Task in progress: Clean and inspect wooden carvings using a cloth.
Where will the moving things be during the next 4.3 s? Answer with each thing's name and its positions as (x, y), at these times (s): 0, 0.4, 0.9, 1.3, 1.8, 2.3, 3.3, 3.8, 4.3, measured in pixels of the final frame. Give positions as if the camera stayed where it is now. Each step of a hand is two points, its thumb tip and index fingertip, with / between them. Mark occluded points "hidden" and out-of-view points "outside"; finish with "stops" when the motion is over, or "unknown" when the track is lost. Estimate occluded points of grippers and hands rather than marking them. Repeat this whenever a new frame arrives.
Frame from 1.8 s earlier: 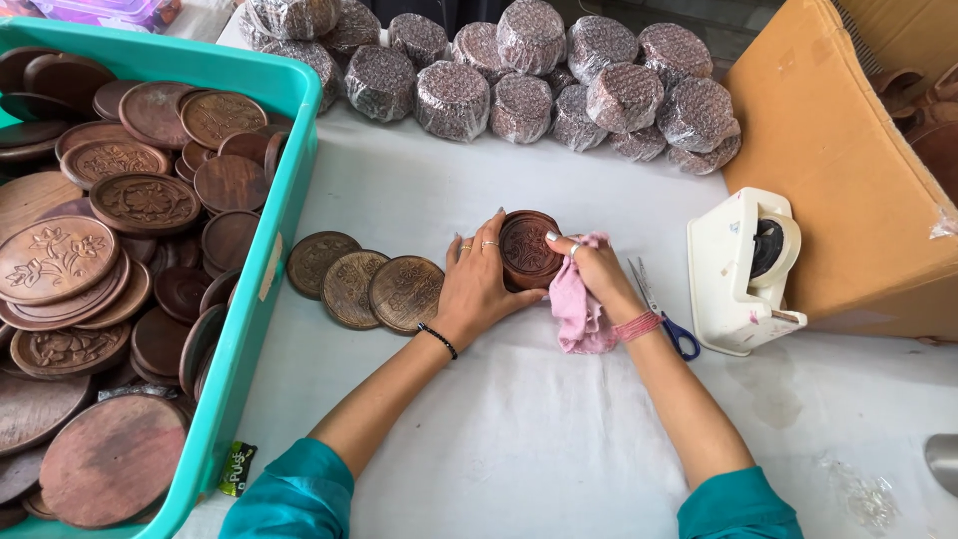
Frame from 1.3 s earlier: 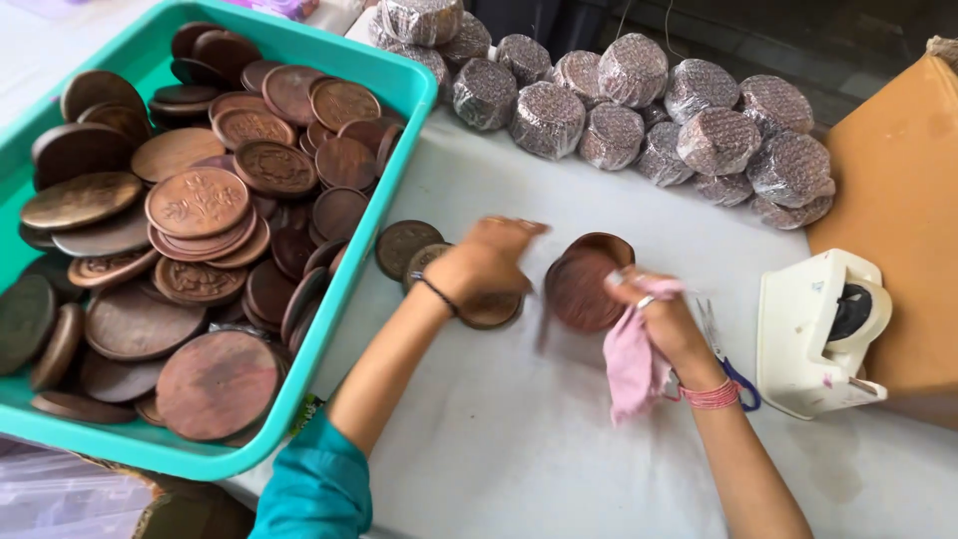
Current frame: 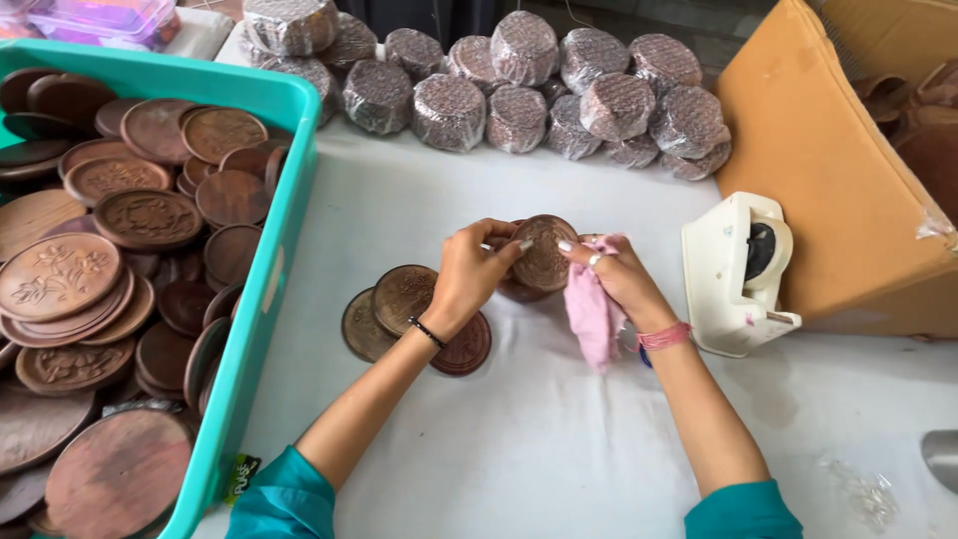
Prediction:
pink cloth: (593, 307) (584, 315) (585, 315) (580, 314) (587, 306) (488, 365) (486, 369) (488, 370) (485, 361)
small olive-brown carved coaster: (543, 252) (527, 259) (530, 261) (529, 260) (540, 249) (422, 246) (403, 236) stops
large tan carved coaster: (406, 298) (406, 298) (406, 298) (406, 298) (406, 298) (406, 298) (376, 308) (97, 479) (100, 475)
large tan carved coaster: (368, 325) (368, 325) (368, 325) (368, 325) (368, 325) (368, 325) (375, 370) outside (40, 456)
light brown floral coaster: (58, 273) (58, 273) (58, 273) (58, 273) (58, 273) (58, 273) (58, 273) (58, 273) (96, 262)
left hand: (519, 243)/(515, 228) (529, 303)/(493, 205) (529, 319)/(507, 224) (534, 317)/(508, 222) (523, 304)/(513, 208) (412, 232)/(408, 221) (386, 293)/(342, 277) (76, 416)/(118, 382) (169, 256)/(71, 216)
right hand: (574, 240)/(579, 261) (558, 253)/(564, 268) (554, 256)/(561, 272) (550, 258)/(560, 274) (569, 243)/(571, 258) (477, 367)/(470, 307) (456, 377)/(475, 312) (460, 380)/(477, 314) (453, 370)/(470, 304)

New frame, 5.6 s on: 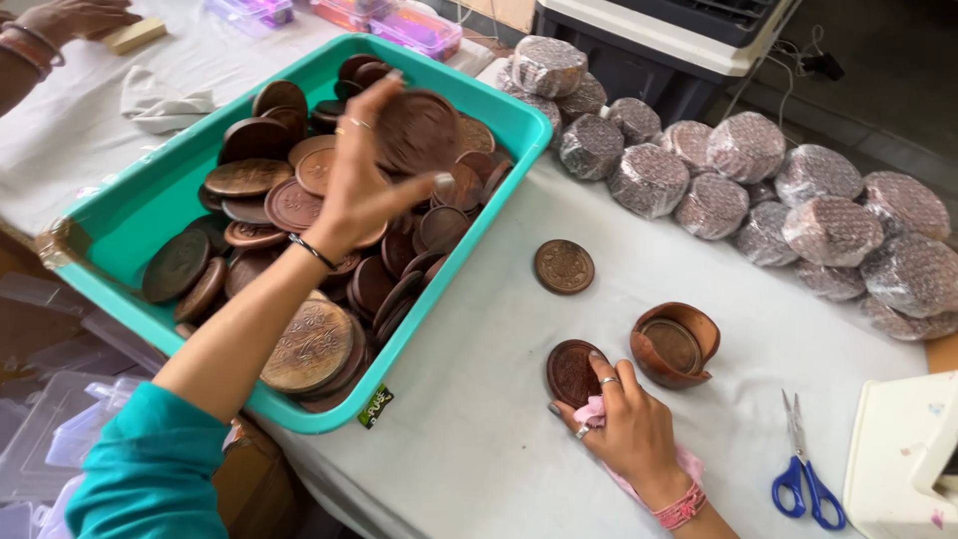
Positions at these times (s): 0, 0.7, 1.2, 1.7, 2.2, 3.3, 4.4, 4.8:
pink cloth: (591, 413) (579, 400) (573, 401) (735, 364) (669, 329) (691, 337) (673, 348) (697, 349)
dark brown flower-carved coaster: (418, 132) (687, 317) (680, 322) (691, 333) (668, 307) (662, 330) (657, 308) (672, 328)
left hand: (441, 180)/(394, 79) (671, 361)/(681, 275) (663, 360)/(674, 290) (682, 379)/(697, 280) (658, 353)/(664, 259) (658, 384)/(663, 294) (641, 353)/(651, 267) (663, 382)/(672, 288)
right hand: (555, 407)/(596, 354) (550, 398)/(585, 369) (550, 398)/(585, 370) (752, 351)/(787, 342) (667, 360)/(675, 326) (661, 354)/(685, 330) (644, 365)/(647, 339) (683, 351)/(694, 325)

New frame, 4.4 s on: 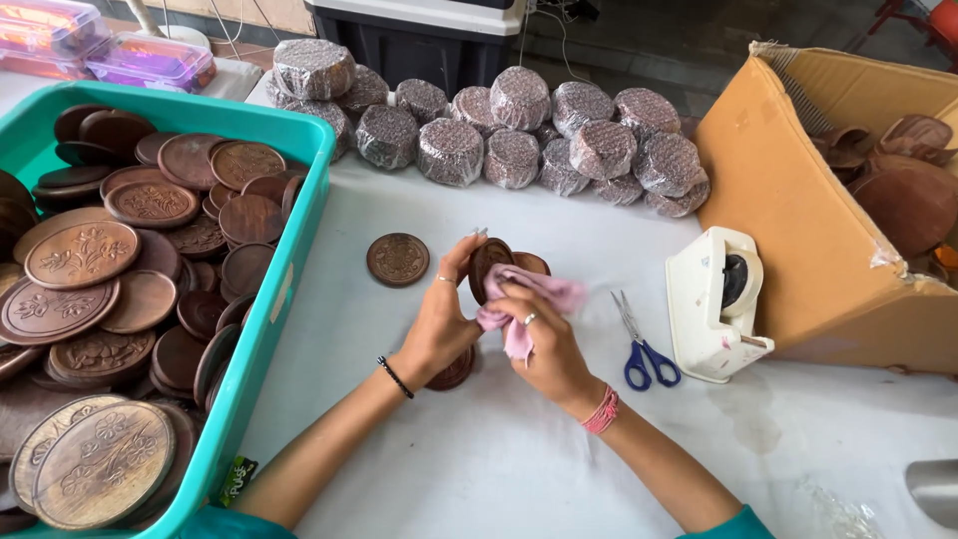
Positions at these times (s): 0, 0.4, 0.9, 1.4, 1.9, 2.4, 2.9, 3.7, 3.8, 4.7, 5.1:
pink cloth: (521, 299) (546, 290) (512, 286) (525, 282) (537, 287) (528, 308) (551, 293) (501, 317) (495, 332) (602, 278) (568, 294)
dark brown flower-carved coaster: (491, 271) (509, 284) (498, 287) (488, 290) (508, 306) (514, 332) (522, 321) (469, 289) (467, 287) (511, 267) (520, 295)
left hand: (500, 315)/(474, 236) (525, 333)/(496, 249) (509, 317)/(498, 243) (456, 270)/(501, 253) (502, 299)/(508, 270) (517, 339)/(518, 317) (514, 317)/(514, 306) (441, 265)/(482, 246) (447, 269)/(482, 242) (488, 294)/(486, 276) (506, 330)/(511, 289)
right hand: (505, 325)/(495, 302) (536, 297)/(537, 270) (509, 308)/(501, 270) (516, 317)/(515, 267) (530, 290)/(529, 263) (527, 319)/(522, 282) (550, 302)/(539, 272) (484, 347)/(487, 300) (500, 355)/(489, 305) (604, 258)/(617, 246) (581, 301)/(579, 274)

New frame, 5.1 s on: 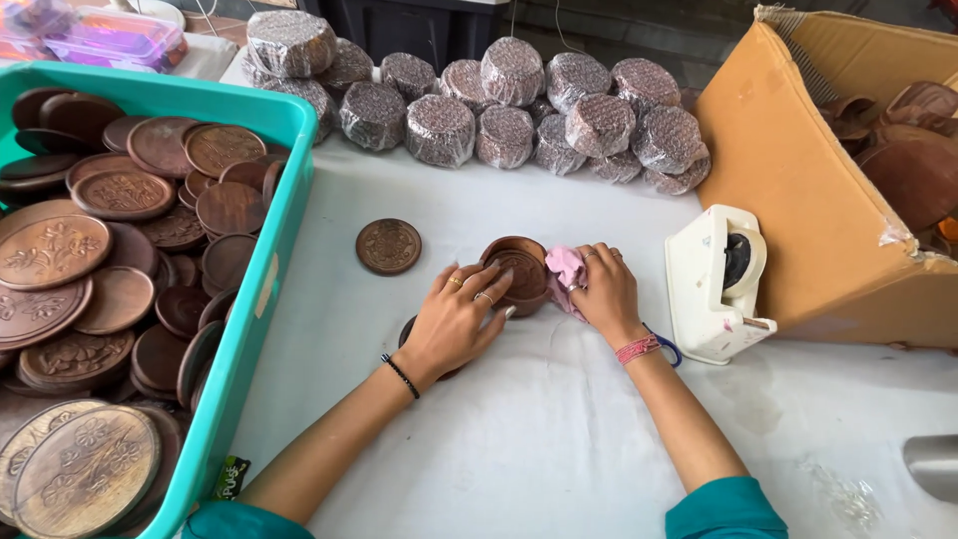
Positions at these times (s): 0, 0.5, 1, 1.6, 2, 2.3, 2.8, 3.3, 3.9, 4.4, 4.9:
copper-brown carved coaster: (124, 195) (124, 195) (124, 195) (124, 195) (126, 187) (160, 175) (180, 152) hidden hidden (146, 120) (506, 260)
left hand: (503, 312)/(508, 270) (416, 219)/(410, 200) (410, 251)/(370, 209) (275, 85)/(252, 62) (181, 227)/(179, 217) (132, 160)/(136, 164) (172, 129)/(171, 108) (129, 195)/(108, 185) (195, 195)/(154, 176) (130, 123)/(131, 115) (482, 245)/(455, 228)

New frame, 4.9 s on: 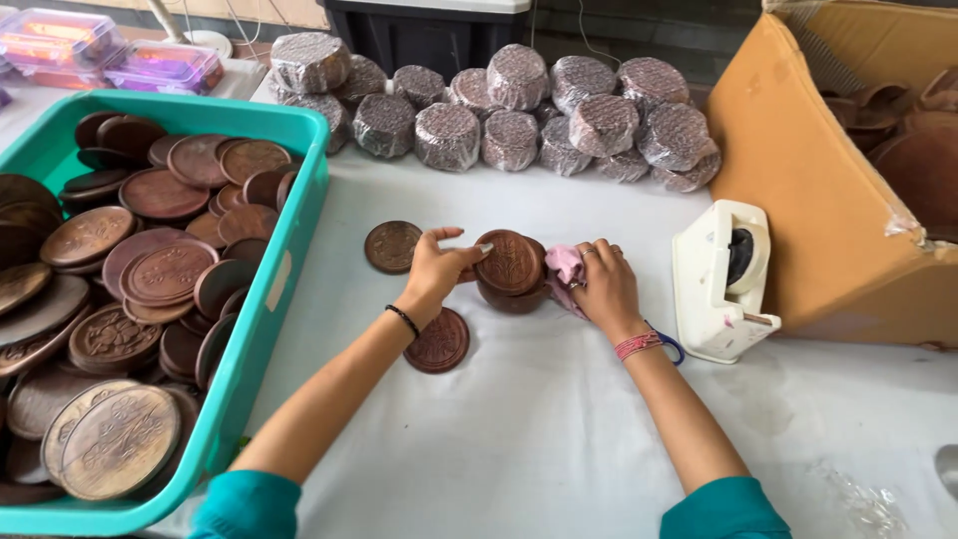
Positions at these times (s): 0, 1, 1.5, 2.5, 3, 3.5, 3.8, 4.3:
copper-brown carved coaster: (506, 260) (521, 267) (352, 159) (258, 218) (219, 243) stops
plain purplish wooden coaster: (138, 255) (138, 255) (138, 255) (138, 255) (138, 255) (137, 230) (118, 232) (118, 232)
small plain dark wooden coaster: hidden hidden hidden hidden hidden hidden (117, 273) (95, 275)
left hand: (482, 247)/(458, 231) (499, 258)/(484, 248) (341, 159)/(317, 137) (344, 186)/(285, 143) (131, 399)/(115, 312) (190, 256)/(136, 257) (133, 249)/(107, 245) (185, 355)/(175, 308)

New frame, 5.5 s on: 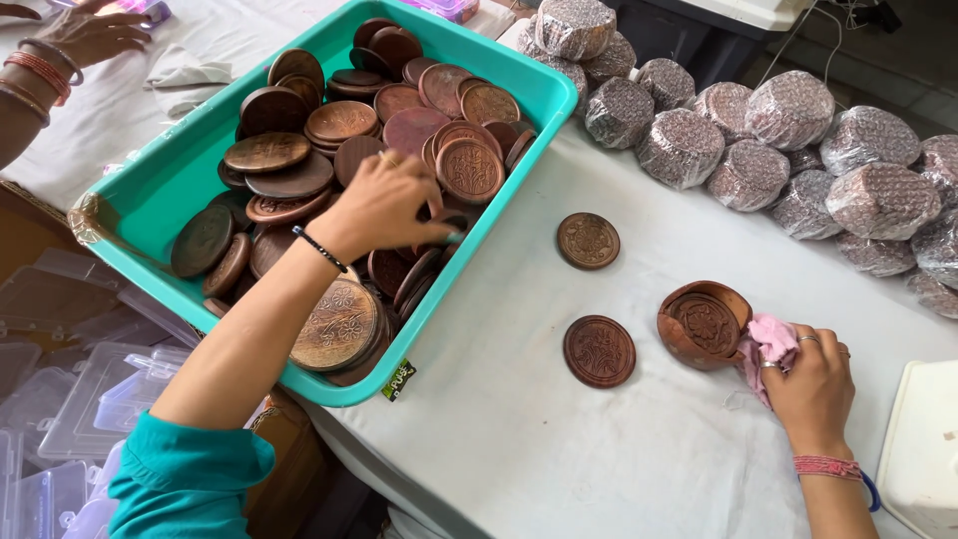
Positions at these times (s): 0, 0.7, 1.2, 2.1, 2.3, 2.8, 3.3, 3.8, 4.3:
plain purplish wooden coaster: (415, 130) (415, 130) (415, 130) (415, 130) (415, 130) (415, 130) (450, 140) (386, 122) (412, 195)
left hand: (453, 230)/(432, 204) (411, 132)/(417, 106) (437, 162)/(424, 151) (396, 194)/(376, 153) (441, 133)/(416, 87) (456, 193)/(442, 197) (465, 168)/(444, 96) (406, 92)/(405, 74) (429, 132)/(406, 130)

